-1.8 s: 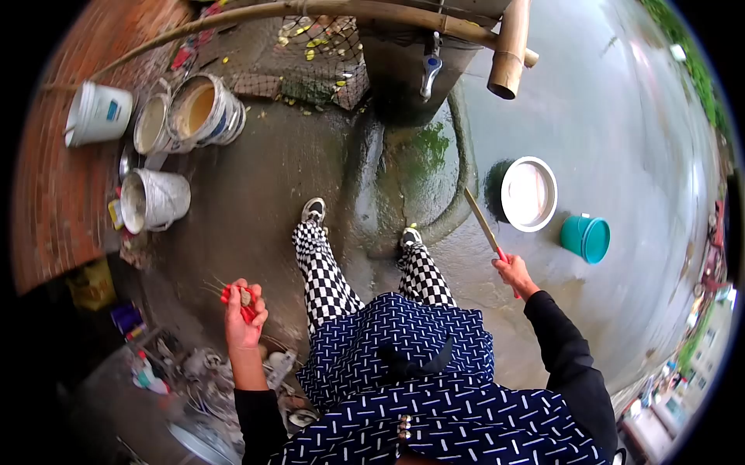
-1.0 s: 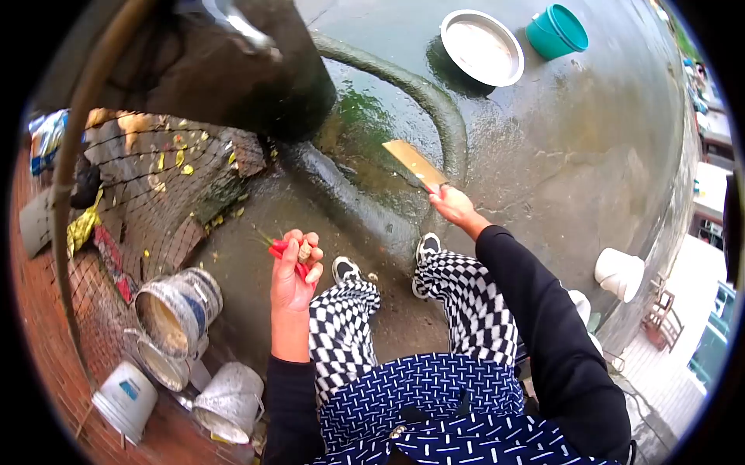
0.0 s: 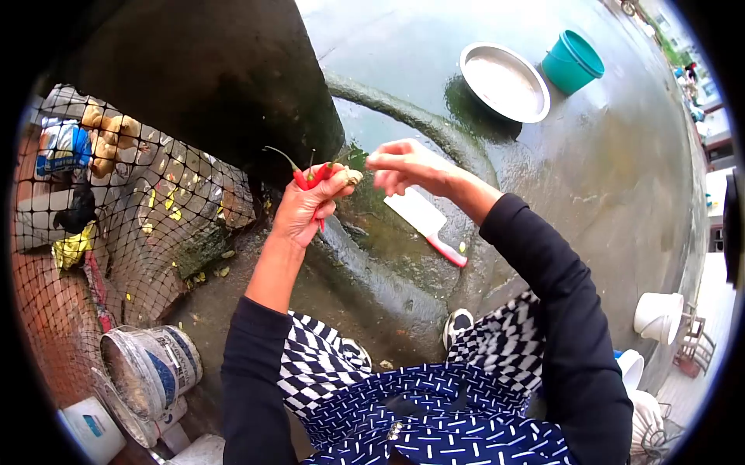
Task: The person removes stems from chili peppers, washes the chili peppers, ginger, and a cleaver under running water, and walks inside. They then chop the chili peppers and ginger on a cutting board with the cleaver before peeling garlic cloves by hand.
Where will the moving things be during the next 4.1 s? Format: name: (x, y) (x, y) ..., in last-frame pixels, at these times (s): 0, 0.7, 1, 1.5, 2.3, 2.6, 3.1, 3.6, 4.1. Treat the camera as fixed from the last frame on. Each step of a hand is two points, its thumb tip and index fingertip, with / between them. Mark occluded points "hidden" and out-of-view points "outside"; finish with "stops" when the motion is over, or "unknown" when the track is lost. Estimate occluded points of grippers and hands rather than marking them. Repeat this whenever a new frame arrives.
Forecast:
bunch of red chili peppers: (311, 181) (327, 181) (327, 187) (328, 189) (329, 189) (338, 197) (336, 192) stops
small piece of ginger: (350, 177) (359, 180) (359, 186) (358, 187) (355, 184) (364, 196) (360, 190) stops
left hand: (339, 176)/(339, 167) (355, 188)/(349, 180) (354, 196)/(351, 185) (356, 198)/(351, 186) (357, 197)/(353, 178) (364, 209)/(364, 182) (361, 203)/(360, 182) stops
right hand: (375, 163)/(377, 172) (365, 178)/(364, 181) (361, 188)/(362, 190) (365, 186)/(360, 190) (357, 186)/(355, 186) (364, 194)/(360, 192) stops

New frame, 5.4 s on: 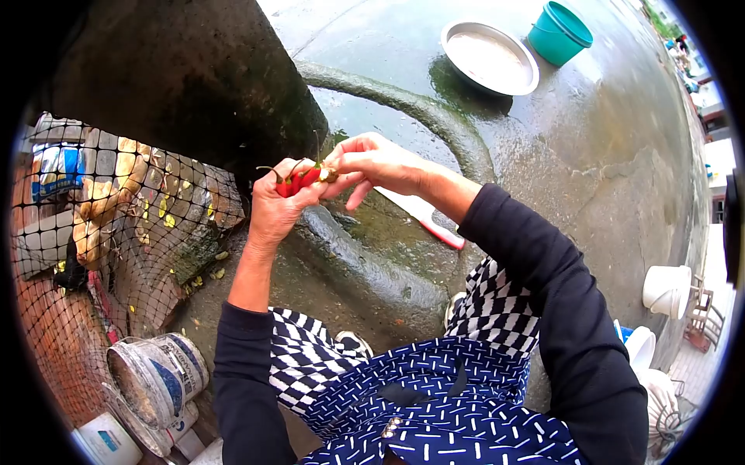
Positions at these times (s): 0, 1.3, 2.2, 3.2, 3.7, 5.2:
right hand: (332, 167)/(330, 176) (330, 169)/(331, 178) (328, 176)/(329, 185) (331, 165)/(324, 176) (333, 172)/(330, 182) (329, 187)/(334, 192)

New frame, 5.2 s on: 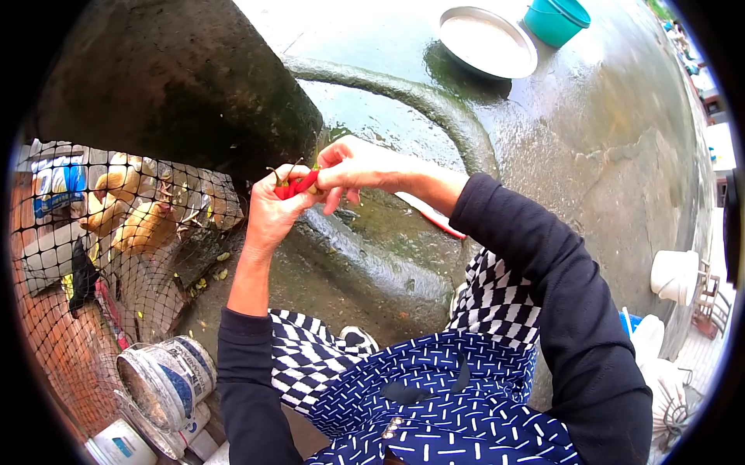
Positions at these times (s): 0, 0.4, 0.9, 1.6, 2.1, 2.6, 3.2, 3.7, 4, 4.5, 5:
small piece of ginger: (315, 186) (317, 184) (311, 175) (307, 174) (306, 167) (301, 163) (311, 173) (325, 178) (298, 165) (294, 158) (292, 163)
left hand: (320, 192)/(312, 175) (323, 190)/(314, 177) (317, 185)/(311, 168) (314, 178)/(311, 172) (302, 171)/(307, 166) (300, 170)/(306, 161) (299, 172)/(313, 169) (309, 176)/(320, 176) (285, 162)/(302, 162) (286, 162)/(298, 151) (295, 164)/(305, 156)
right hand: (315, 186)/(323, 190) (319, 181)/(320, 192) (316, 179)/(320, 186) (320, 174)/(324, 179) (328, 160)/(329, 163) (317, 159)/(323, 162) (322, 144)/(318, 145) (326, 117)/(322, 125) (324, 130)/(327, 141) (309, 154)/(312, 160) (312, 161)/(315, 153)

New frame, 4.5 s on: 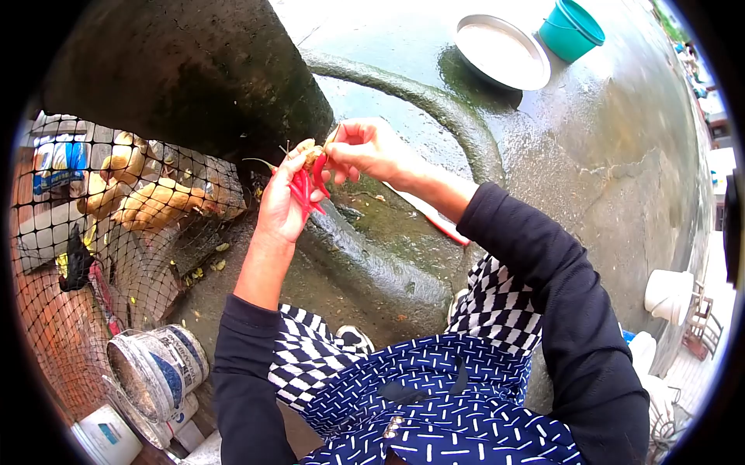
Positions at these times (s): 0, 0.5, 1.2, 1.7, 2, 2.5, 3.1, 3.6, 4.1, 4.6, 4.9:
bunch of red chili peppers: (306, 186) (308, 192) (296, 189) (301, 198) (314, 201) (326, 201) (324, 198) (322, 204) (327, 204) stops
small piece of ginger: (310, 152) (308, 156) (309, 158) (325, 171) (336, 188) (348, 190) (346, 192) (344, 198) (349, 201) stops
left hand: (301, 155)/(313, 145) (312, 158)/(321, 151) (310, 160)/(319, 156) (321, 174)/(328, 155) (339, 191)/(336, 144) (350, 194)/(352, 172) (342, 192)/(346, 198) (345, 198)/(351, 197) (351, 203)/(356, 203) stops
right hand: (327, 149)/(330, 156) (329, 156)/(332, 149) (331, 166)/(334, 167) (344, 133)/(335, 148) (327, 174)/(328, 180) (336, 180)/(339, 180) (338, 173)/(337, 176) (335, 159)/(336, 165) (341, 183)/(342, 185) (347, 171)/(346, 169) (344, 185)/(341, 183)

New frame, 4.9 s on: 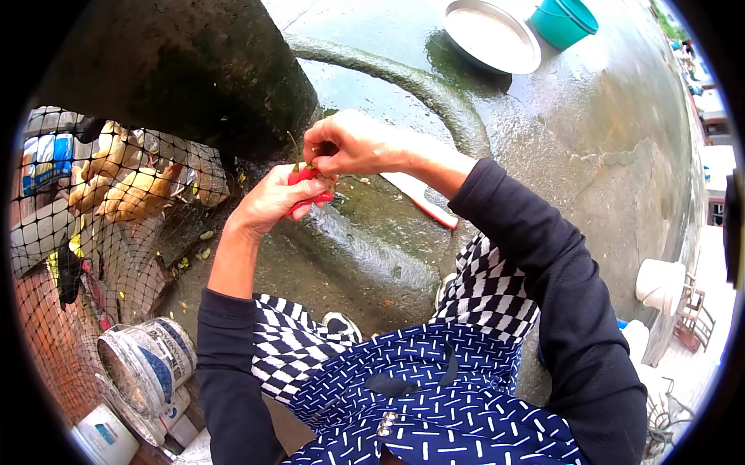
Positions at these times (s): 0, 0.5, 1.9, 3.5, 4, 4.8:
bunch of red chili peppers: (305, 185) (312, 188) (308, 199) hidden hidden (297, 125)
left hand: (326, 179)/(332, 184) (330, 186)/(338, 189) (321, 196)/(327, 194) unknown
right hand: (322, 164)/(319, 163) (325, 164)/(322, 168) (310, 135)/(305, 140) unknown

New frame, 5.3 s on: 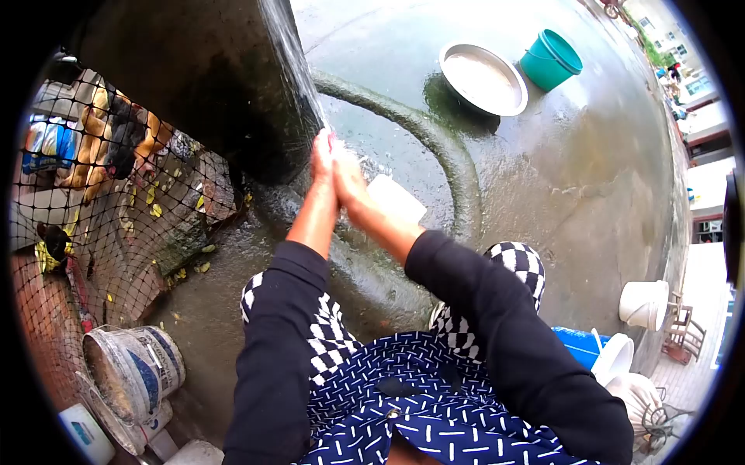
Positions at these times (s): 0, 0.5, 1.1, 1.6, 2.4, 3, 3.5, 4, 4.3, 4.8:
cleaver with red handle: (399, 201) (399, 201) (399, 201) (399, 201) (404, 206) (365, 172) (348, 164) (334, 132) (323, 156) (368, 201)
bunch of red chili peppers: (332, 141) (347, 144) (334, 168) (359, 169) (336, 170) (306, 166) (291, 170) (283, 166) (284, 164) (356, 161)
small piece of ginger: hidden hidden hidden (365, 165) (342, 159) (316, 163) (295, 166) (286, 161) (287, 161) (358, 158)
left hand: (329, 131)/(345, 132) (328, 141)/(349, 141) (317, 150)/(334, 145) (360, 145)/(366, 147) (341, 147)/(342, 149) (307, 148)/(311, 149) (287, 151)/(295, 150) (277, 147)/(283, 144) (280, 146)/(285, 145) (354, 140)/(355, 138)
right hand: (340, 147)/(334, 147) (346, 140)/(340, 142) (359, 128)/(350, 125) (373, 163)/(374, 161) (422, 242)/(427, 228) (393, 200)/(393, 188) (362, 172)/(366, 177) (334, 153)/(334, 153) (354, 182)/(352, 184) (389, 199)/(386, 213)

